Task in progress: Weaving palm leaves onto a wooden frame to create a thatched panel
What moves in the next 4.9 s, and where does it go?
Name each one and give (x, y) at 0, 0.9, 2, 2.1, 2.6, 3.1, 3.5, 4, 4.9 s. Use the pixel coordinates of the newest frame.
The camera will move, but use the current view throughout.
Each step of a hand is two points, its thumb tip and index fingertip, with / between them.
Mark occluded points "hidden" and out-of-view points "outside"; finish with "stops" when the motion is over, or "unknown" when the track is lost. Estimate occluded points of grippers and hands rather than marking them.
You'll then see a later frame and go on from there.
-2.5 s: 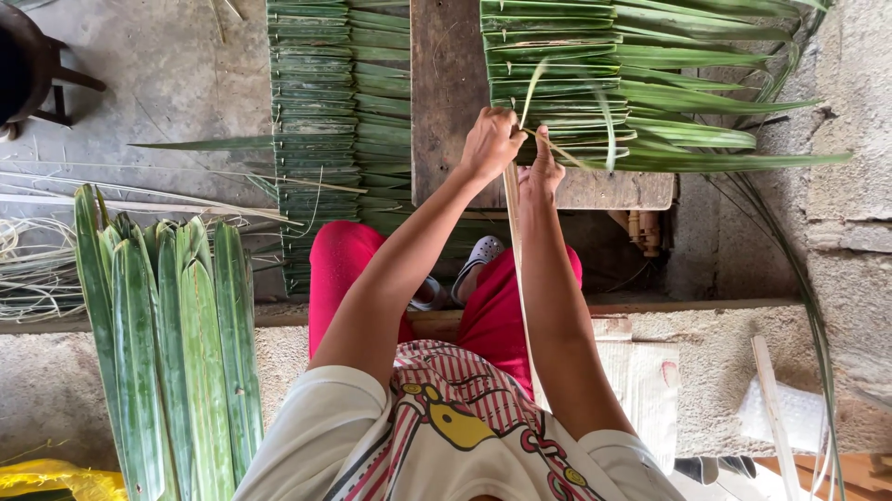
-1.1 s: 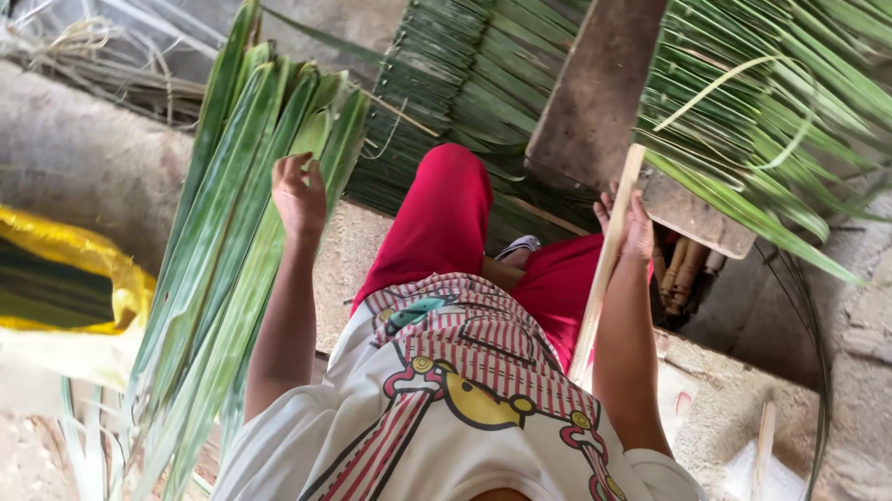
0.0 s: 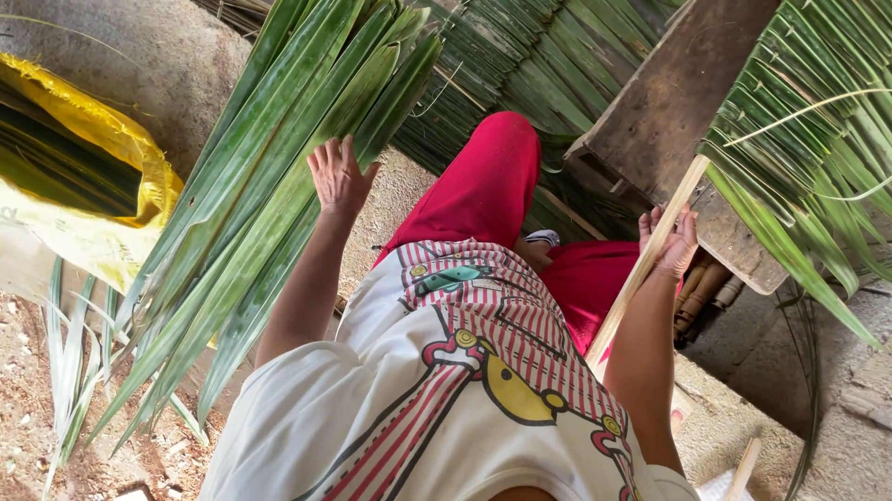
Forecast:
palm thatch panel on a wooden slat: (801, 146) (795, 140) (796, 141) (795, 140) (795, 136) (794, 138) (804, 151) (788, 174) (809, 163)
long dark green palm leaf: hidden hidden hidden hidden hidden (336, 190) (333, 206) (376, 153) (613, 107)
small bunch of palm leaves: (300, 223) (310, 229) (316, 231) (316, 230) (331, 223) (458, 165) stops
left hand: (374, 161)/(353, 141) (392, 175)/(383, 148) (358, 153)/(329, 127) (359, 156)/(323, 127) (391, 185)/(383, 156) (365, 164)/(339, 144) (356, 177)/(332, 177) (400, 117)/(398, 104) (709, 198)/(712, 184)
right hand: (696, 209)/(682, 200) (694, 207)/(679, 200) (692, 206)/(677, 202) (691, 207)/(676, 204) (691, 205)/(676, 205) (690, 206)/(675, 203) (694, 211)/(680, 205) (694, 215)/(688, 211) (735, 238)/(723, 243)

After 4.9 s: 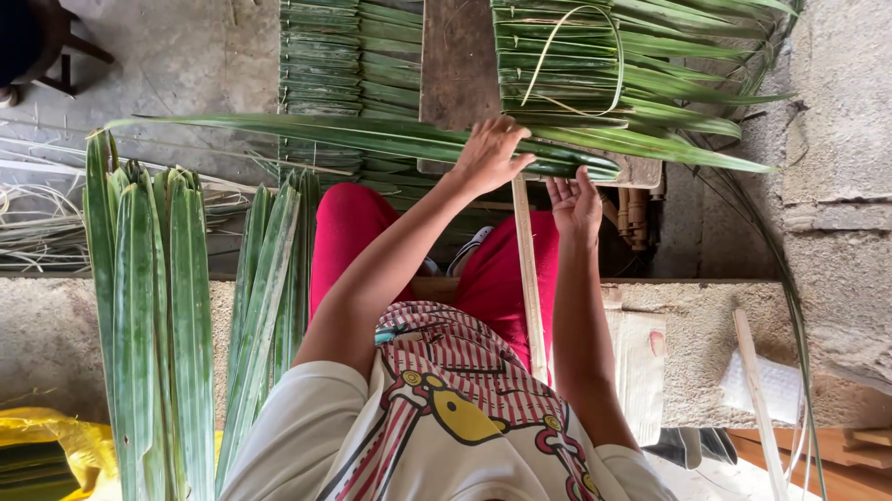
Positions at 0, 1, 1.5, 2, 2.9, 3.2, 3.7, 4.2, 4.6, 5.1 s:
palm thatch panel on a wooden slat: (592, 72) (588, 76) (588, 81) (587, 91) (584, 91) (584, 91) (587, 92) (586, 87) (575, 86) (574, 91)
long dark green palm leaf: (404, 136) (440, 148) (421, 148) (426, 151) (424, 152) (424, 155) (481, 165) (551, 153) (576, 161) (570, 152)
left hand: (530, 155)/(526, 141) (496, 165)/(510, 149) (500, 165)/(514, 151) (500, 166)/(513, 151) (486, 148)/(479, 148) (493, 146)/(480, 154) (520, 145)/(510, 157) (518, 146)/(506, 152) (512, 142)/(498, 148) (510, 144)/(500, 145)
right hand: (584, 165)/(581, 174) (548, 147)/(547, 158) (550, 147)/(547, 155) (537, 140)/(537, 149) (534, 138)/(541, 151) (535, 140)/(540, 153) (534, 142)/(534, 152) (559, 167)/(539, 193) (603, 158)/(573, 181) (585, 124)/(580, 159)

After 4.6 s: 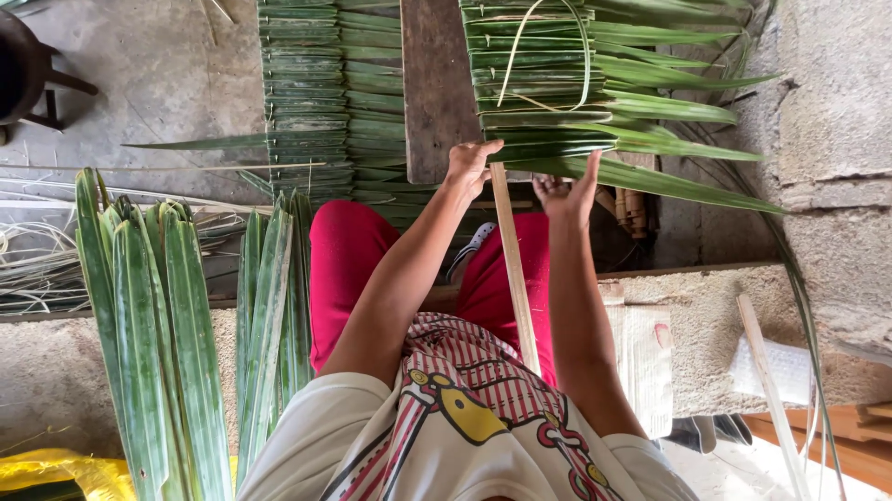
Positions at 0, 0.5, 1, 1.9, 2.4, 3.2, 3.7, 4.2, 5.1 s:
palm thatch panel on a wooden slat: (564, 77) (565, 81) (574, 70) (563, 74) (565, 74) (564, 74) (565, 75) (574, 78) (585, 73)
thin pale binding strip: (539, 4) (539, 4) (539, 4) (539, 4) (539, 4) (539, 4) (539, 4) outside outside
long dark green palm leaf: (571, 153) (564, 145) (569, 159) (558, 145) (559, 143) (560, 138) (568, 128) (572, 129) (579, 119)
left hand: (505, 140)/(491, 146) (503, 140)/(492, 142) (487, 157)/(493, 149) (479, 142)/(499, 160) (473, 133)/(495, 149) (497, 116)/(484, 119) (497, 110)/(492, 113) (512, 89)/(508, 73) (503, 118)/(511, 125)
right hand: (599, 150)/(570, 173) (578, 115)/(575, 150) (581, 149)/(573, 170) (577, 134)/(573, 156) (582, 127)/(577, 146) (570, 126)/(568, 146) (523, 101)/(516, 132) (527, 103)/(534, 136) (539, 94)/(537, 109)

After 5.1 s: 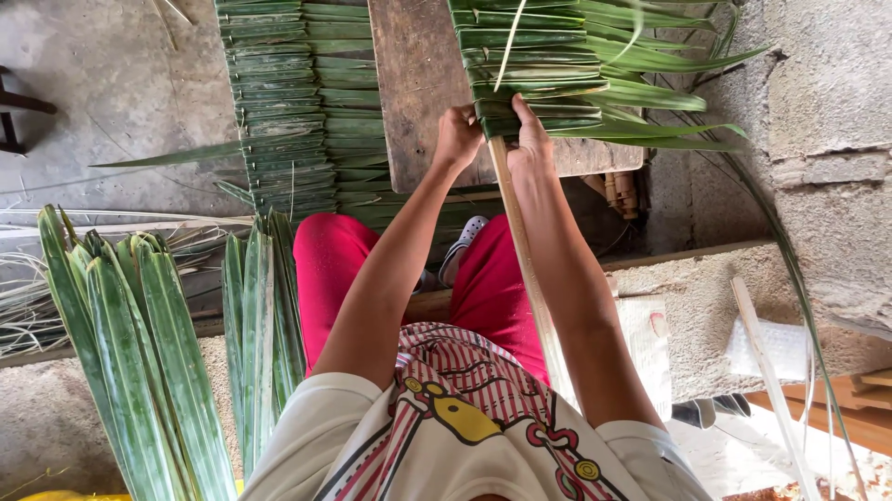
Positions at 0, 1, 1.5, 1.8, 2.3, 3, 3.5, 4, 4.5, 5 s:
palm thatch panel on a wooden slat: (560, 70) (554, 84) (553, 87) (554, 86) (544, 79) (539, 57) (535, 63) (534, 61) (535, 52) (537, 53)
thin pale binding strip: (523, 6) (523, 6) (523, 6) (523, 6) (523, 6) (498, 54) (489, 71) (484, 261) (453, 133) (517, 44)
long dark green palm leaf: (557, 118) (554, 134) (553, 136) (553, 135) (546, 136) (548, 128) (545, 138) (539, 139) (528, 132) (545, 138)
left hand: (477, 122)/(486, 129) (469, 146)/(475, 149) (468, 145)/(476, 153) (477, 144)/(486, 148) (470, 139)/(480, 135) (502, 119)/(500, 123) (503, 132)/(506, 128) (570, 321)/(563, 313) (610, 159)/(624, 150) (480, 71)/(474, 86)
right hand: (513, 94)/(513, 109) (504, 106)/(510, 139) (497, 102)/(503, 133) (497, 105)/(497, 130) (498, 114)/(499, 139) (503, 105)/(492, 129) (570, 149)/(537, 140) (528, 204)/(509, 167) (527, 124)/(498, 132) (488, 122)/(496, 141)

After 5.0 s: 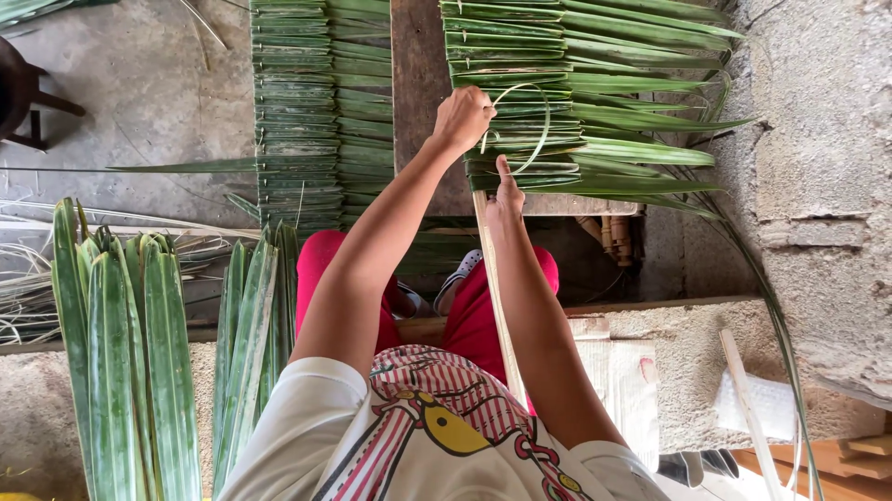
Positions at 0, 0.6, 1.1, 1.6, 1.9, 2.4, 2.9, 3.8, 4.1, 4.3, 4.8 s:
palm thatch panel on a wooden slat: (548, 97) (546, 97) (546, 101) (544, 118) (544, 124) (547, 122) (540, 121) (554, 120) (557, 120) (559, 115) (554, 129)
thin pale binding strip: (532, 86) (513, 105) (512, 91) (509, 104) (511, 94) (513, 78) (500, 134) (532, 73) stops
long dark green palm leaf: (551, 174) (551, 177) (551, 180) (552, 185) (551, 182) (553, 178) (545, 175) (559, 169) (562, 169) (562, 168) (571, 183)
left hand: (495, 107)/(489, 120) (495, 129)/(490, 124) (493, 120)/(485, 120) (482, 131)/(481, 133) (485, 121)/(488, 114) (511, 177)/(523, 178) (511, 236)/(523, 248) (436, 237)/(442, 219) (354, 262)/(385, 259) (348, 256)/(381, 250) (348, 261)/(384, 256)
right hand: (499, 154)/(504, 173) (496, 146)/(501, 177) (499, 160)/(498, 176) (500, 163)/(500, 182) (501, 161)/(499, 175) (502, 163)/(506, 188) (496, 146)/(505, 182) (533, 157)/(512, 166) (530, 150)/(512, 165) (532, 160)/(500, 167) (499, 210)/(475, 207)

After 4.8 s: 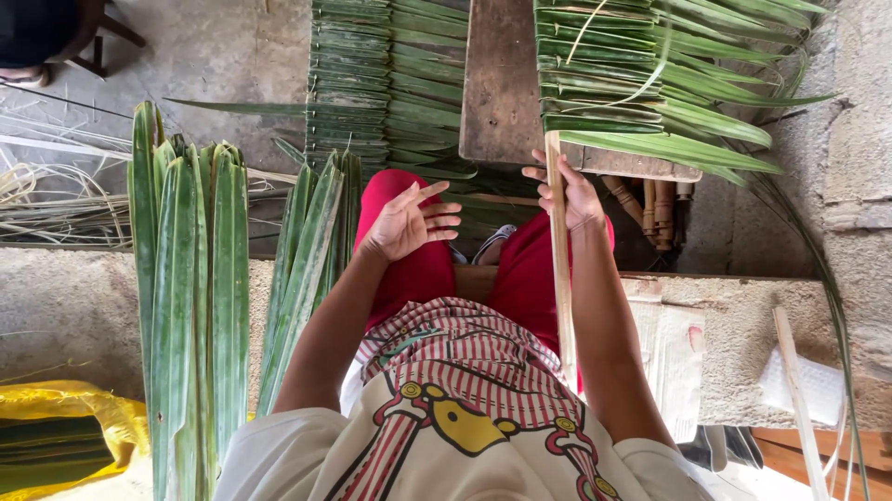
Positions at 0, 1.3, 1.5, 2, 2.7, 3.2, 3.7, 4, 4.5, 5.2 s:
palm thatch panel on a wooden slat: (630, 72) (626, 40) (621, 40) (617, 56) (612, 71) (613, 72) (611, 79) stops
small bunch of palm leaves: (305, 271) (305, 271) (305, 271) (305, 271) (282, 358) (285, 363) (289, 345) stops
left hand: (416, 182)/(447, 185) (428, 201)/(452, 200) (389, 192)/(415, 185) (237, 274)/(232, 269) (310, 282)/(283, 282) (293, 275)/(282, 269) (270, 246)/(270, 261) (279, 239)/(281, 252) (220, 224)/(231, 223) (227, 258)/(187, 258)
right hand: (562, 153)/(535, 151) (583, 160)/(571, 176) (566, 163)/(557, 164) (555, 168)/(544, 161) (552, 173)/(544, 167) (553, 173)/(545, 166) (546, 175)/(543, 176) stops

